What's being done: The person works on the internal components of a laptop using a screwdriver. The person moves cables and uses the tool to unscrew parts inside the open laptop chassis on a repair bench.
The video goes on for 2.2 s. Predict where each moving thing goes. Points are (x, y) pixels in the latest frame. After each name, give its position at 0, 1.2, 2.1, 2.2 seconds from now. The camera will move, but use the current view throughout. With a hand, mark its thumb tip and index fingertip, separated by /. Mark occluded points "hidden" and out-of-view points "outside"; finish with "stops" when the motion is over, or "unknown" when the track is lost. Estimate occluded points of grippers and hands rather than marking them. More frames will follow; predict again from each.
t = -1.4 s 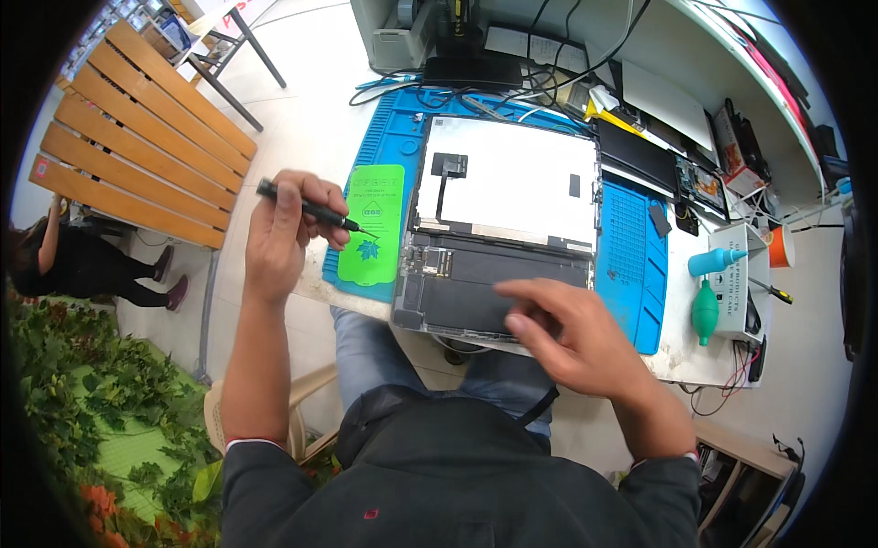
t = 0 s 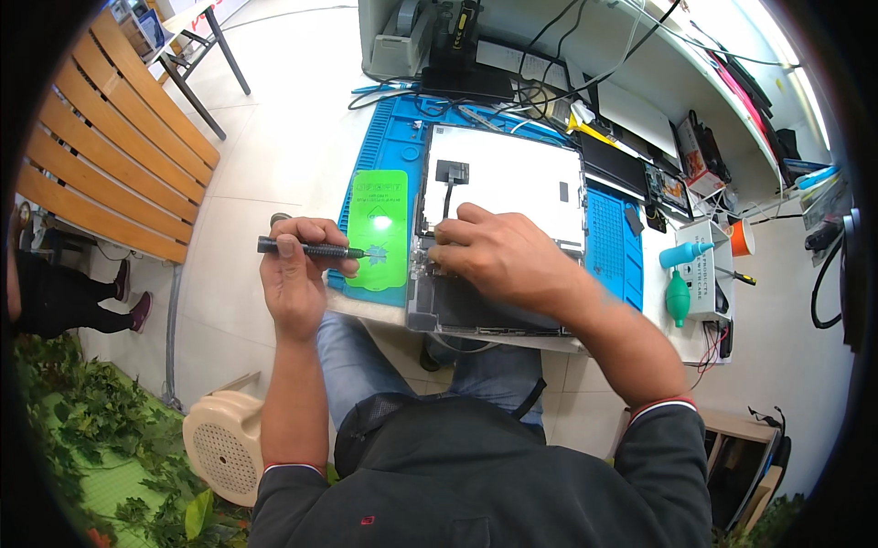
right hand: (458, 265)/(447, 257) (453, 270)/(429, 256) (448, 266)/(419, 255) (448, 264)/(419, 253)

